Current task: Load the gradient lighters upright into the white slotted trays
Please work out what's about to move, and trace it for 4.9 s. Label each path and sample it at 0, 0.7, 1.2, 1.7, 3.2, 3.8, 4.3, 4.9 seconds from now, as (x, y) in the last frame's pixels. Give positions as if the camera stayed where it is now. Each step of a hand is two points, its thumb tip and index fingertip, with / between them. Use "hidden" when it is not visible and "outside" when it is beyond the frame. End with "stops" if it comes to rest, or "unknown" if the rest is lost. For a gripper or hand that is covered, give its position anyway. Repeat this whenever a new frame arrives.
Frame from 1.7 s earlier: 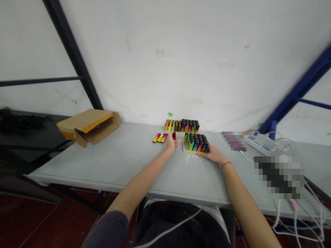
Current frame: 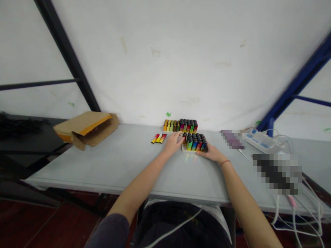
red-yellow gradient lighter: (162, 138) (169, 138) (174, 137) (171, 138) (170, 137) (179, 136) (184, 141) (184, 141)
left hand: (183, 138)/(184, 133) (174, 136)/(176, 140) (173, 129)/(176, 138) (169, 132)/(172, 138) (169, 131)/(171, 139) (181, 132)/(179, 134) (185, 138)/(186, 136) (185, 138)/(185, 135)

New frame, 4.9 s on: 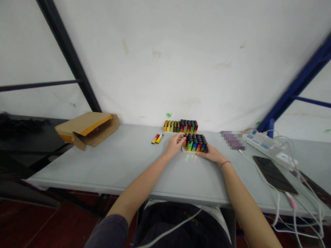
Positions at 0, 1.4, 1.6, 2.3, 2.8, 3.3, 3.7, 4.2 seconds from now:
white-yellow gradient lighter: (159, 139) (172, 139) (172, 138) (171, 137) (171, 136) (178, 133) (184, 142) (184, 143)
left hand: (186, 139)/(186, 136) (171, 132)/(174, 135) (172, 130)/(174, 133) (170, 132)/(173, 138) (170, 132)/(173, 138) (181, 133)/(182, 132) (186, 141)/(187, 138) (186, 142)/(189, 139)

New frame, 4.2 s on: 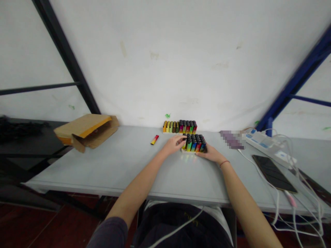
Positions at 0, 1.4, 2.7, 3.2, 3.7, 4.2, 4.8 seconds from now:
red-yellow gradient lighter: (155, 140) (167, 136) hidden (181, 139) (184, 144) stops
left hand: (186, 143)/(188, 139) (164, 129)/(168, 137) unknown

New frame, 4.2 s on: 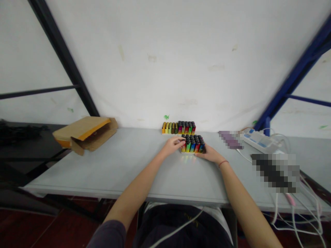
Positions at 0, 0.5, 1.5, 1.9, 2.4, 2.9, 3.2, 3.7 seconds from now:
white slotted tray of gradient lighters: (193, 145) (193, 145) (204, 138) (208, 135) (204, 130) stops
left hand: (186, 143)/(186, 141) (185, 144)/(186, 142) (169, 141)/(172, 145) (170, 142)/(174, 142) (176, 142)/(177, 145) (178, 146)/(179, 143) (185, 152)/(184, 145) (185, 152)/(184, 145)

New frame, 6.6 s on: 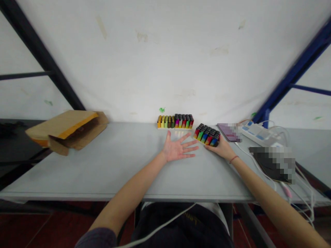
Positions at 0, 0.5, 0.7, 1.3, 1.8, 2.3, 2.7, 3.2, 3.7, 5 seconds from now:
white slotted tray of gradient lighters: (207, 136) (189, 142) stops
bunch of mostly red-yellow lighters: hidden hidden hidden (177, 141) (174, 141) (172, 133) (152, 130) (152, 129) (151, 127) (149, 126)
left hand: (179, 132)/(190, 134) (186, 149)/(183, 130) (184, 147)/(182, 132) (180, 147)/(180, 136) (179, 144)/(179, 137) (174, 133)/(172, 128) (154, 131)/(150, 131) (155, 127)/(152, 124) (156, 131)/(152, 123) (149, 131)/(147, 126)
right hand: (205, 146)/(212, 133) (192, 154)/(193, 139) (191, 154)/(192, 138) (190, 156)/(190, 141) stops

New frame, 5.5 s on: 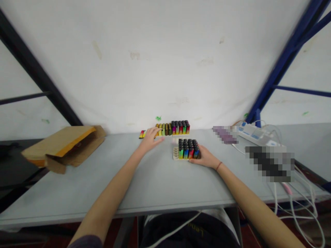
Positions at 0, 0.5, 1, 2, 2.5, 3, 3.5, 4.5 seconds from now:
bunch of green and blue-yellow lighters: (180, 149) (180, 146) (178, 147) (149, 139) (151, 143) (151, 143) (148, 146) (148, 146)
green-yellow gradient lighter: hidden hidden hidden (97, 172) (97, 172) (97, 172) (98, 174) (141, 147)
left hand: (163, 138)/(163, 130) (182, 157)/(181, 145) (182, 152)/(181, 143) (152, 140)/(147, 136) (154, 144)/(147, 138) (155, 143)/(153, 138) (102, 168)/(108, 162) (148, 150)/(148, 142)

